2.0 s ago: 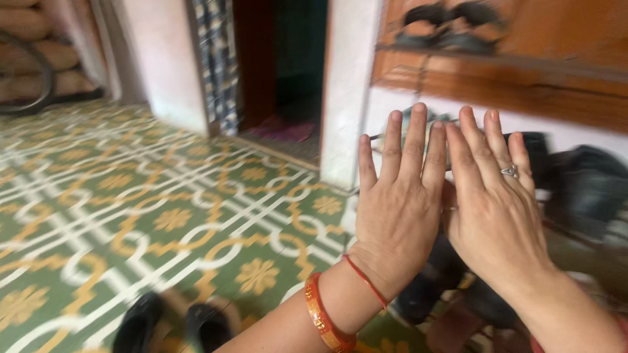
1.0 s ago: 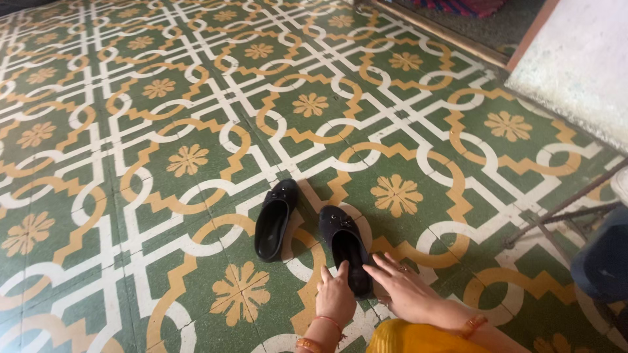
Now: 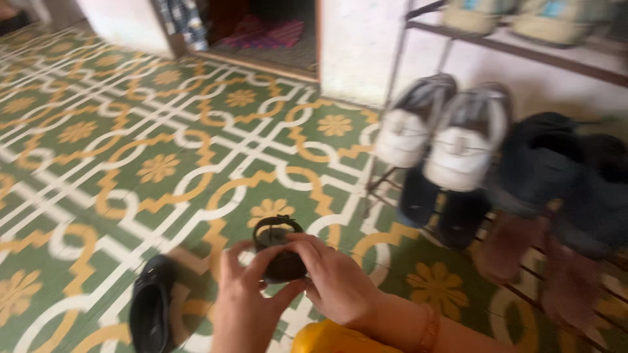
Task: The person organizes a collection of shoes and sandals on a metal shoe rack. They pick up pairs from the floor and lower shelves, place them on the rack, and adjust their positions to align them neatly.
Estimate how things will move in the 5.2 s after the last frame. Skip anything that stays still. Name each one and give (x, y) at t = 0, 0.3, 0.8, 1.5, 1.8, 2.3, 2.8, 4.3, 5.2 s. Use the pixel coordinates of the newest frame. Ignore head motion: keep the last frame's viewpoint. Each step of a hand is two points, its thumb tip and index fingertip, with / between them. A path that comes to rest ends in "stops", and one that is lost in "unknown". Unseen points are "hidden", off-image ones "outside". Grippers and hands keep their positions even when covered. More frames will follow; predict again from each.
black slip-on sandal: (279, 250) (379, 242) hidden hidden outside outside stops
black slip-on sandal: (153, 306) (153, 306) hidden hidden hidden hidden hidden (159, 311) (527, 188)
left hand: (298, 286)/(278, 247) (375, 275)/(371, 220) unknown
right hand: (309, 286)/(293, 248) (417, 278)/(407, 223) unknown

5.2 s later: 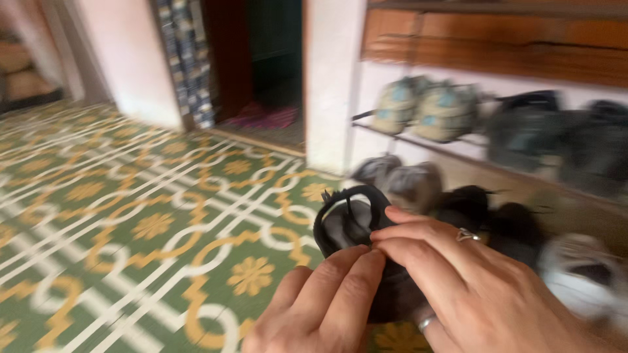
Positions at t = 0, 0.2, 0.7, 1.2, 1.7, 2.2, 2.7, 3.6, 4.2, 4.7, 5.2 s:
black slip-on sandal: (358, 235) (592, 193) outside outside outside outside outside outside outside outside outside
left hand: (356, 296)/(371, 251) (577, 304)/(621, 233) outside outside outside (627, 229)/outside outside outside outside outside outside
right hand: (436, 317)/(393, 240) outside/(624, 232) outside outside outside outside outside outside outside outside outside

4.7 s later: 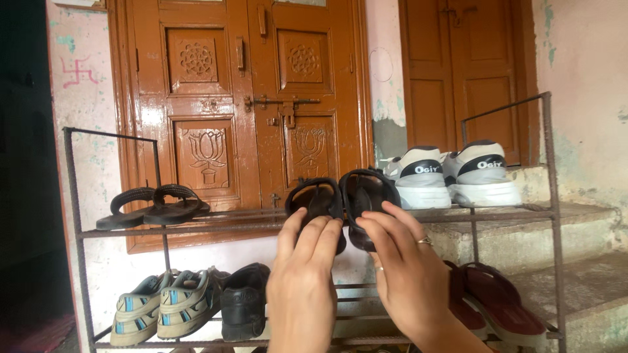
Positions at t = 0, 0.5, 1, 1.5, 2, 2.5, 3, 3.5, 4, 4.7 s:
black slip-on sandal: (369, 204) (345, 202) (345, 202) (346, 203) stops
maroon flip-flop: (461, 299) (461, 299) (461, 299) (461, 299) (438, 296) (433, 287) (305, 299) (124, 287) (184, 201) (207, 207)
maroon flip-flop: (502, 302) (502, 302) (502, 302) (502, 302) (487, 297) (480, 289) (373, 302) (246, 283) (250, 199) (249, 205)
left hand: (323, 254)/(334, 217) (318, 246)/(322, 210) (315, 249)/(316, 212) (339, 248)/(325, 217) outside/(456, 301) (435, 330)/(448, 307) (277, 338)/(294, 291) outside/(24, 307) (142, 237)/(136, 216) (202, 257)/(178, 219)
right hand: (376, 254)/(360, 219) (354, 248)/(373, 220) (340, 250)/(355, 212) (345, 250)/(350, 226) outside/(478, 308) (491, 324)/(482, 310) outside/(394, 297) outside/(262, 301) (242, 242)/(228, 216) (212, 265)/(221, 223)

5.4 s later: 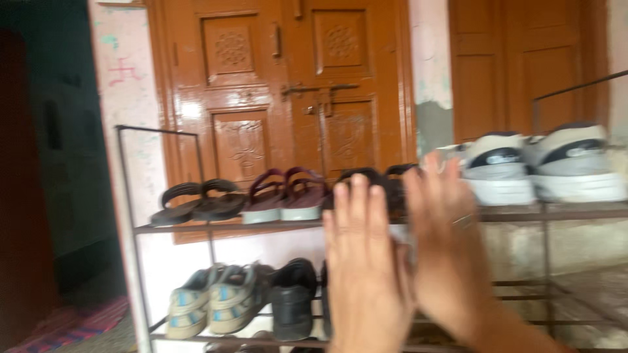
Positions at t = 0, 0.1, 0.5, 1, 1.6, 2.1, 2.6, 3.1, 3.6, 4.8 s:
grey and white Ogiy sneaker: (493, 172) (493, 172) (467, 173) (535, 179) outside (560, 348) (535, 305) (522, 294) (520, 316) (520, 316)
grey and white Ogiy sneaker: (574, 165) (574, 165) (549, 166) outside outside outside outside (621, 305) (622, 350) (622, 350)
black leather shoe: (292, 299) (292, 299) (292, 299) (292, 299) (292, 299) (292, 299) (292, 299) (292, 299) (292, 299) (305, 293)
left hand: (396, 243)/(370, 190) (467, 236)/(441, 175) (519, 217)/(518, 125) (593, 234)/(572, 127) outside outside/(626, 340) outside/(592, 296) outside/(576, 312) (477, 332)/(457, 271) (316, 325)/(300, 284)
right hand: (409, 233)/(418, 175) (455, 202)/(509, 140) (533, 195)/(577, 126) (603, 186)/outside unknown

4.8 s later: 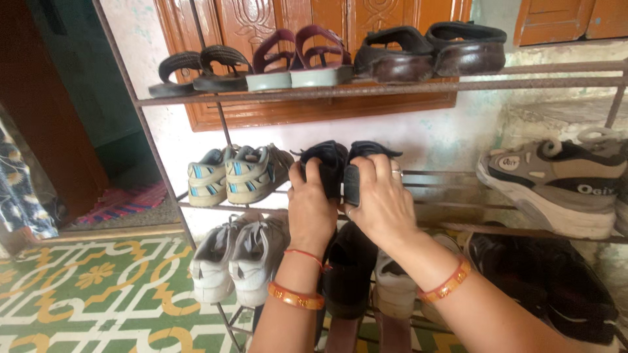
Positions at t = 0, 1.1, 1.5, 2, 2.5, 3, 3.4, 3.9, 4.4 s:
white sneaker: (395, 284) (404, 273) (419, 310) (437, 347) (449, 230) (439, 189) (440, 190) (435, 183) (414, 174)
white sneaker: hidden (451, 284) (466, 316) (523, 352) (583, 294) (490, 214) (477, 218) (488, 192) (459, 180)
black leather shoe: (322, 169) (324, 184) stops
black leather shoe: (365, 172) (375, 183) stops
left hand: (334, 202)/(316, 160) (407, 300)/(408, 289) (414, 302)/(413, 296) outside/(439, 337) (450, 261)/(460, 201) (437, 204)/(441, 163) (435, 228)/(454, 162) (459, 239)/(453, 159) (430, 219)/(435, 160)
right hand: (348, 208)/(358, 161) (456, 308)/(451, 293) (479, 339)/(476, 306) outside outside (506, 226)/(488, 182) (472, 275)/(489, 201) (481, 250)/(502, 161) (442, 226)/(481, 164)

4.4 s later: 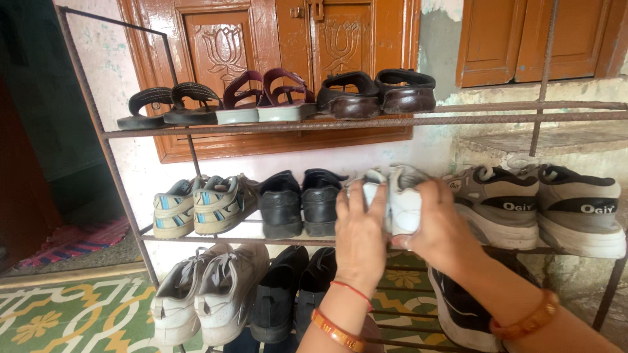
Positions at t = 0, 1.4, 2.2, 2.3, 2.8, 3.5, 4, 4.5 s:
grey and white Ogiy sneaker: (493, 206) (531, 197) outside outside (386, 301) (360, 276) (367, 276) (365, 273)
grey and white Ogiy sneaker: (579, 209) (616, 203) outside outside (439, 315) (403, 284) stops
left hand: (381, 236)/(382, 184) (528, 236)/(552, 171) outside outside (372, 351)/(397, 296) (371, 315)/(381, 285) (365, 320)/(381, 290) (377, 312)/(376, 281)
right hand: (393, 242)/(421, 187) (599, 257)/(610, 176) outside/(611, 351) outside outside/(432, 302) (403, 341)/(390, 282) (408, 339)/(393, 280) (409, 335)/(396, 277)

